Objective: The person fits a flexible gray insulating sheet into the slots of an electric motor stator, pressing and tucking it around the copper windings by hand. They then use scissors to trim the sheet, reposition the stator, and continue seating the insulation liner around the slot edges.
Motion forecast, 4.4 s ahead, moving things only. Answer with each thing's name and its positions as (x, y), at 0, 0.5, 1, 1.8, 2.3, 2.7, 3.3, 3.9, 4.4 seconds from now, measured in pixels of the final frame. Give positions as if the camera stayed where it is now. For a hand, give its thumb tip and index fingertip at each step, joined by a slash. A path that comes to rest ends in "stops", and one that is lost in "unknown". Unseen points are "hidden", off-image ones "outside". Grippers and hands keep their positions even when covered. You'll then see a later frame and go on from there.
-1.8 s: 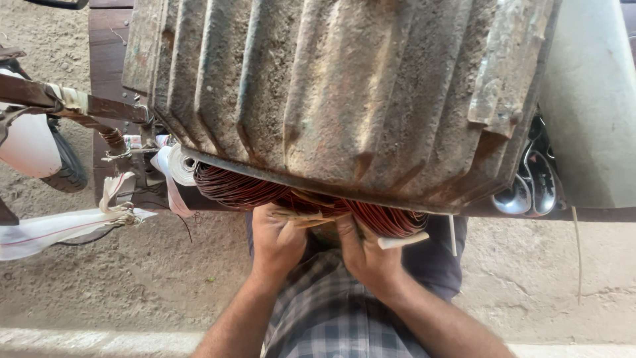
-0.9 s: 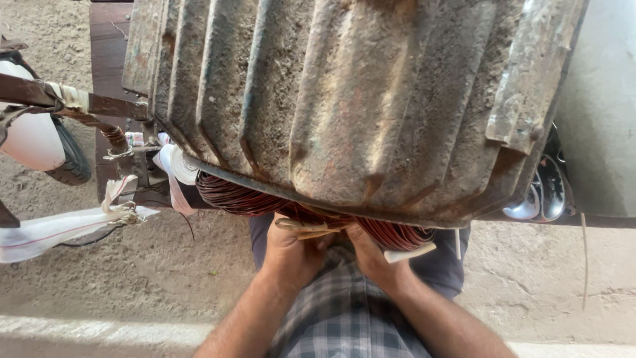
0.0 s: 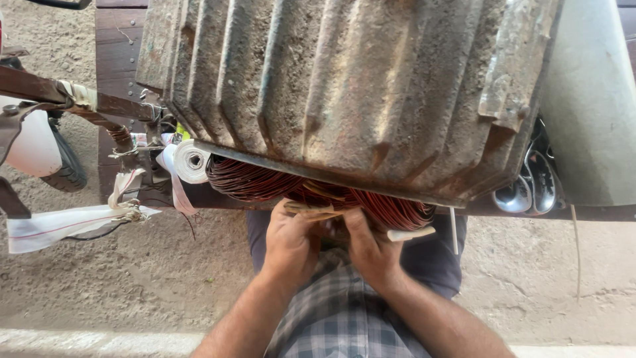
small gray insulation liner strip: (333, 229) hidden hidden (407, 213) (409, 209) (370, 195) (370, 197) (350, 189) (328, 187)
left hand: (314, 206)/(319, 204) (319, 222)/(329, 211) (325, 219)/(329, 225) (318, 198)/(330, 197) (317, 184)/(330, 189) (347, 191)/(354, 192) (348, 189)/(353, 194) (300, 188)/(299, 197) (263, 175)/(254, 172)
right hand: (354, 211)/(352, 194) (364, 219)/(360, 208) (365, 220)/(360, 211) (360, 209)/(354, 202) (354, 200)/(347, 196) (396, 211)/(410, 204) (397, 211)/(406, 206) (358, 219)/(377, 219) (299, 208)/(291, 179)

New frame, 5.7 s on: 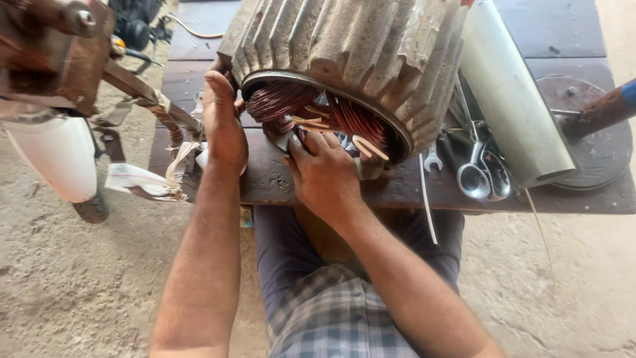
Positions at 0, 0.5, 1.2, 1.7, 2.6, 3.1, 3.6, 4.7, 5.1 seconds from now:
finned metal motor stator with copper windings: (343, 65) (338, 96) (341, 102) (337, 106) stops
small gray insulation liner strip: (286, 141) (303, 190) (302, 199) (351, 192) (366, 215) (366, 206) (365, 196) stops
left hand: (206, 63)/(223, 37) (299, 209)/(206, 132) (298, 194)/(202, 134) (328, 227)/(329, 218) (351, 207)/(351, 200) (346, 202)/(352, 197) (354, 196)/(362, 196) (343, 197)/(346, 198) (348, 198)/(349, 193)
right hand: (290, 162)/(291, 144) (307, 199)/(310, 181) (307, 199)/(306, 188) (383, 214)/(382, 216) (384, 199)/(385, 209) (380, 200)/(383, 200) (374, 193)/(447, 162) (378, 195)/(392, 171) (382, 195)/(411, 169)

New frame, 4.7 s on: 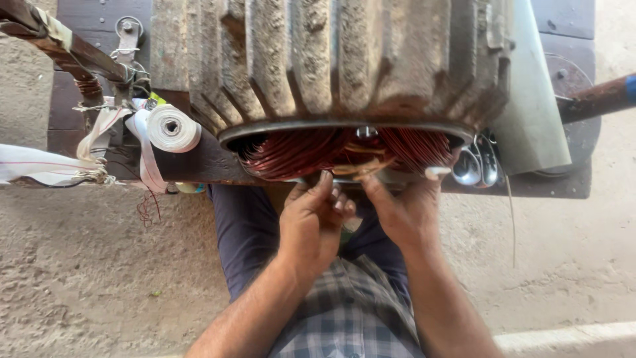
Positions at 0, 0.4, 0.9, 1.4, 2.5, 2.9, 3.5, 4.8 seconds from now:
small gray insulation liner strip: (348, 180) (351, 182) (355, 179) (337, 185) (347, 169) (350, 168) (358, 164) (369, 163)
left hand: (324, 177)/(326, 177) (330, 179)/(330, 172) (330, 180)/(331, 178) (323, 172)/(319, 163) (317, 168)/(320, 164) (312, 169)/(320, 165) (325, 165)/(339, 166) (327, 166)/(343, 170)
right hand: (366, 178)/(383, 152) (370, 177)/(402, 150) (382, 179)/(377, 183) (352, 210)/(344, 205) (373, 176)/(361, 184) (372, 174)/(368, 178) (379, 167)/(397, 165) (421, 159)/(424, 143)

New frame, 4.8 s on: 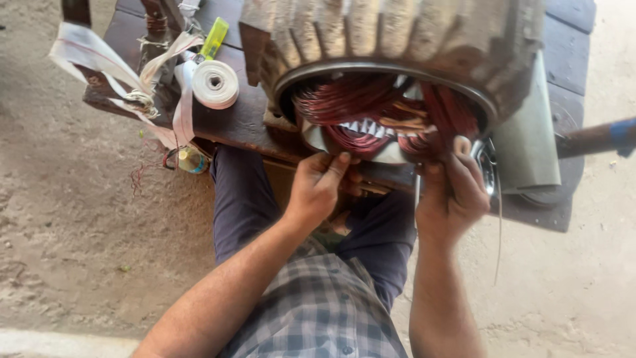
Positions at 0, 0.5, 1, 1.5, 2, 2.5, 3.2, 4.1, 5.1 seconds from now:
small gray insulation liner strip: (386, 156) (389, 156) (387, 152) (393, 149) (387, 154) (362, 156) (355, 158) (366, 155) (353, 156)
left hand: (344, 156)/(356, 163) (358, 158)/(362, 166) (386, 186)/(389, 162) (395, 178)/(405, 158) (391, 176)/(401, 159) (385, 172)/(396, 162) (385, 170)/(392, 162) (378, 194)/(377, 167) (313, 136)/(287, 125)
right hand: (435, 158)/(439, 145) (438, 162)/(440, 149) (444, 163)/(442, 143) (442, 164)/(445, 154) (435, 167)/(444, 159) (423, 169)/(441, 156) (423, 172)/(435, 157) (429, 178)/(431, 175) (295, 264)/(332, 247)

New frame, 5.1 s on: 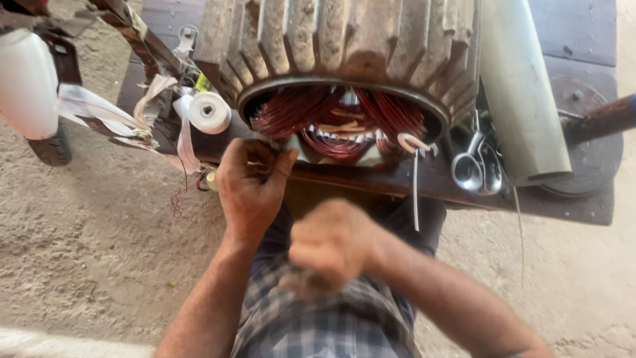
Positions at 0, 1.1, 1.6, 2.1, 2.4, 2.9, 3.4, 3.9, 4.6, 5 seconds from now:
large rolled gray insulation sheet: (519, 85) (519, 85) (519, 85) (516, 93) (552, 112) (504, 47) (498, 56) (504, 56) (531, 73) (513, 78)
large scissors with silver handles: (477, 144) (477, 144) (477, 144) (477, 144) (477, 144) (487, 185) (496, 175) (467, 273) (498, 230) (497, 222)
left hand: (293, 147)/(268, 140) (261, 162)/(219, 139) (468, 236)/(471, 211) (564, 229)/(590, 188) (558, 173)/(530, 136) (531, 124)/(527, 107) (511, 119)/(499, 71) (503, 124)/(496, 79) (502, 146)/(504, 96) (496, 147)/(492, 101)
right hand: (285, 272)/(321, 254) (339, 230)/(351, 227) (497, 203)/(505, 201) (570, 176)/(571, 169) (560, 190)/(583, 183) (483, 192)/(494, 173) (472, 192)/(501, 196) (476, 323)/(435, 292) (494, 278)/(458, 268) (487, 267)/(453, 250)

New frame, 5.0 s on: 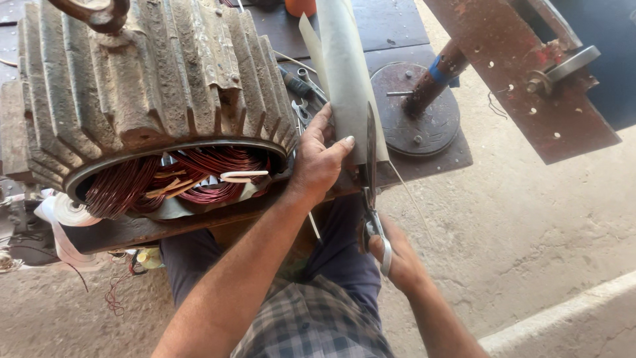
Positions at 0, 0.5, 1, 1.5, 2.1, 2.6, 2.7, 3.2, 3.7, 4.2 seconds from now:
large rolled gray insulation sheet: (348, 78) (352, 81) (361, 92) (370, 97) (361, 106) (364, 121) (361, 126) (358, 141) (358, 137) (358, 132)
large scissors with silver handles: (370, 199) (366, 201) (372, 216) (378, 196) (385, 224) (384, 196) (383, 195) (379, 195) (376, 171) (375, 132)
left hand: (350, 138)/(336, 101) (348, 144)/(333, 106) (352, 122)/(334, 91) (359, 138)/(343, 95) (361, 93)/(341, 51) (363, 108)/(346, 67) (365, 111)/(347, 73) (355, 89)/(333, 51) (357, 84)/(340, 48) (360, 77)/(341, 43)
right hand: (375, 239)/(360, 233) (365, 243)/(357, 248) (377, 257)/(361, 264) (377, 239)/(363, 243) (385, 254)/(372, 256) (396, 226)/(369, 236) (386, 232)/(361, 236) (377, 230)/(360, 243) (370, 208)/(348, 211) (372, 166)/(349, 175)

